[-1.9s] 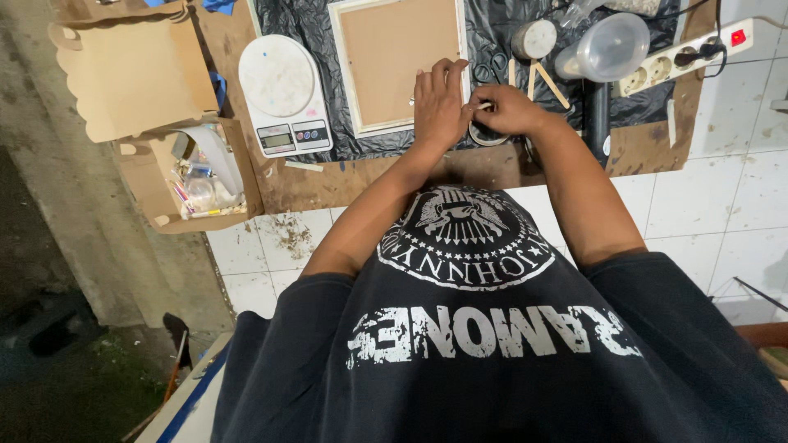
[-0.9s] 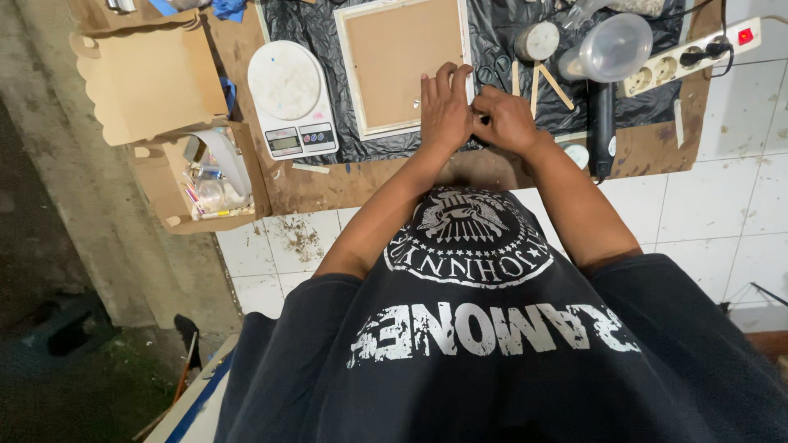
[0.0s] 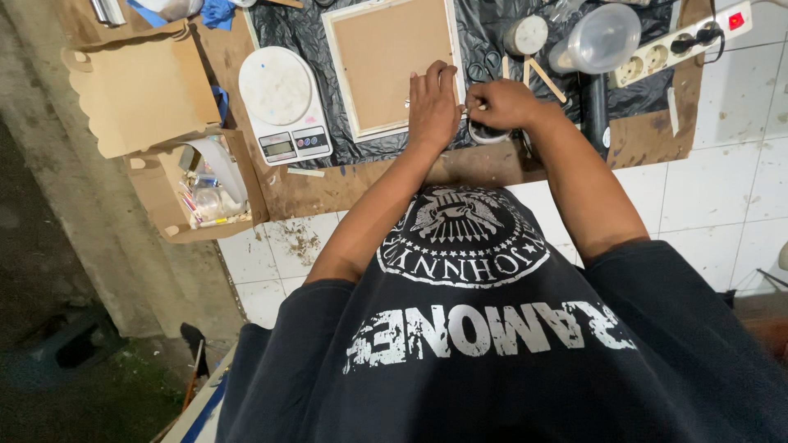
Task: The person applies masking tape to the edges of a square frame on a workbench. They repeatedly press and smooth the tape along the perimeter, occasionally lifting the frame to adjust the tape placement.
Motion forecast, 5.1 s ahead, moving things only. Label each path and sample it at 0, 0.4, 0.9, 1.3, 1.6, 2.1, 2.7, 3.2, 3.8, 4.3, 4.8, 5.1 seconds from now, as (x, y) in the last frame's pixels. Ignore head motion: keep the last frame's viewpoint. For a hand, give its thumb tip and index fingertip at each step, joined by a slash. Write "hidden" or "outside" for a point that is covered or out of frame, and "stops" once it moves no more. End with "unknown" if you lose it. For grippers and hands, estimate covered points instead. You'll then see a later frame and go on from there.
white square picture frame with brown backing: (393, 65) (393, 65) (393, 65) (393, 65) (393, 65) (391, 71) (386, 65) (404, 79) stops
left hand: (459, 108)/(454, 72) (459, 110)/(458, 68) (438, 117)/(445, 80) (380, 137)/(363, 119) (355, 148)/(341, 143) (353, 142)/(338, 142) (304, 83)/(274, 65) (334, 46)/(324, 34) (338, 44)/(326, 31) (397, 44)/(386, 8) (392, 43)/(396, 7) (414, 44)/(418, 6)
right hand: (473, 114)/(475, 114) (466, 119)/(474, 118) (482, 117)/(489, 115) (481, 114)/(489, 106) (461, 81)/(464, 66) (428, 2)/outside (464, 51)/(473, 26) (460, 100)/(476, 107) (448, 95)/(466, 104) stops

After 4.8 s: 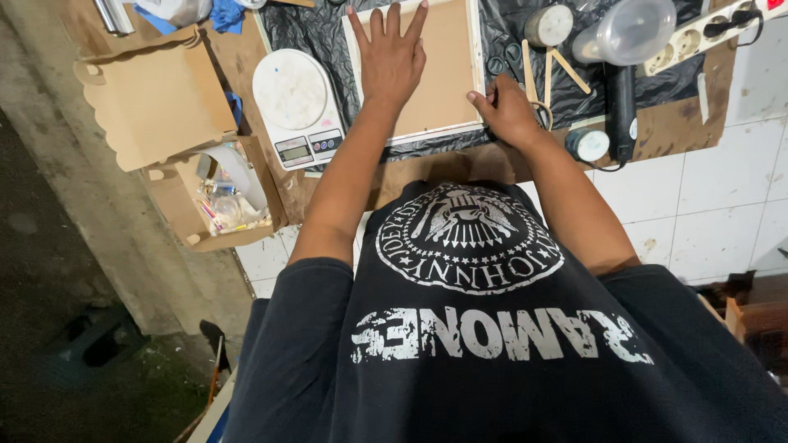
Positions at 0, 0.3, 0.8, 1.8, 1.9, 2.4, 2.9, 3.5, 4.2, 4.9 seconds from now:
roll of masking tape: (538, 118) (538, 118) (538, 118) (526, 116) (511, 128) (439, 179) (499, 164) hidden hidden hidden
left hand: (418, 38)/(421, 0) (440, 38)/outside (470, 35)/outside (421, 129)/(418, 131) (433, 133)/(436, 138) (421, 164)/(420, 156) (347, 161)/(346, 161) (364, 142)/(365, 145) stops
right hand: (471, 92)/(490, 96) (471, 93)/(490, 97) (472, 94)/(490, 96) (518, 141)/(526, 134) (513, 150)/(517, 142) (460, 192)/(456, 182) (488, 159)/(495, 158) (486, 114)/(491, 111) stops

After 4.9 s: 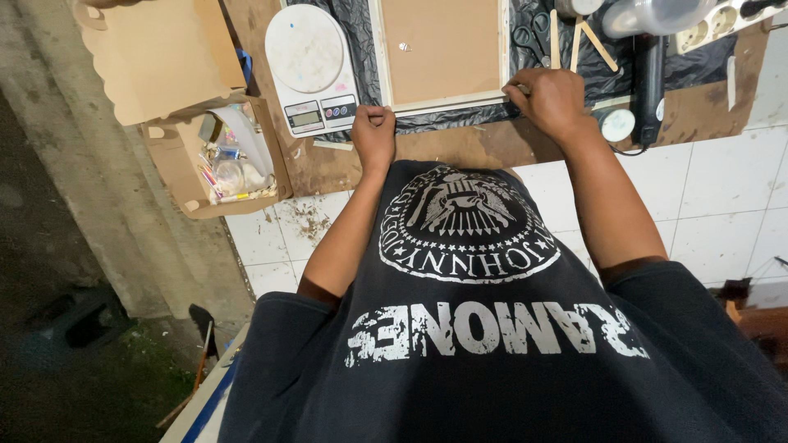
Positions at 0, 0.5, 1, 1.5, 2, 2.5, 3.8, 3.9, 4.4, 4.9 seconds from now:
left hand: (386, 109)/(385, 115) (388, 108)/(385, 115) (388, 107)/(385, 114) (396, 105)/(384, 112) (407, 104)/(383, 111) (405, 100)/(381, 112) (434, 105)/(433, 90) (437, 105)/(434, 85) (433, 106)/(433, 67) (437, 100)/(448, 64)
right hand: (508, 86)/(515, 88) (509, 87)/(513, 85) (508, 88)/(513, 87) (507, 88)/(515, 84) (507, 89)/(517, 84) (479, 89)/(484, 72) (447, 104)/(445, 85) (444, 97)/(443, 83) (458, 101)/(463, 88) (467, 83)/(468, 83)

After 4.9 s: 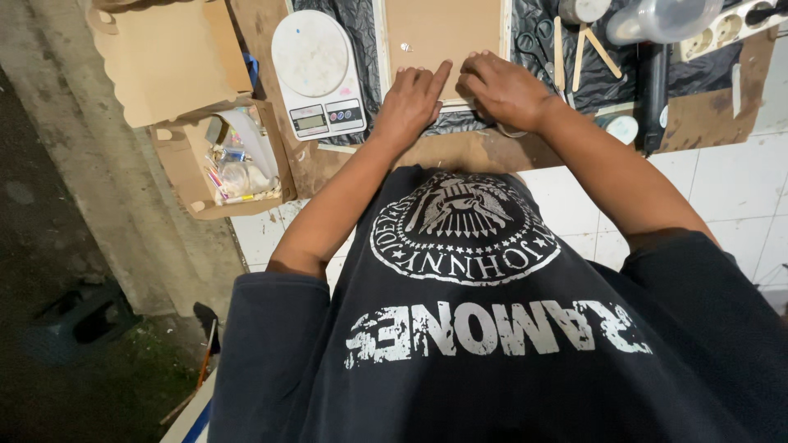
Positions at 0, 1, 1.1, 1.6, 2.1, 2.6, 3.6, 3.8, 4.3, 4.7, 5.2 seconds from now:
roll of masking tape: (512, 124) (512, 124) (512, 124) (512, 124) (509, 117) (523, 117) (531, 113) (523, 119) (545, 112) (534, 105) (528, 108)
left hand: (436, 100)/(447, 63) (397, 97)/(412, 78) (387, 99)/(410, 77) (379, 101)/(405, 77) (378, 96)/(410, 78) (505, 89)/(512, 48) (516, 85)/(513, 30) (513, 86)/(514, 33) (475, 102)/(473, 59) (402, 119)/(392, 98) (406, 122)/(381, 95)
right hand: (465, 82)/(467, 83) (475, 84)/(469, 83) (478, 86)/(470, 83) (502, 105)/(476, 80) (518, 80)/(518, 75) (511, 95)/(513, 89) (523, 94)/(521, 96) (519, 101)/(527, 103) (531, 94)/(536, 92) (524, 86)/(524, 80) (520, 72)/(520, 66)

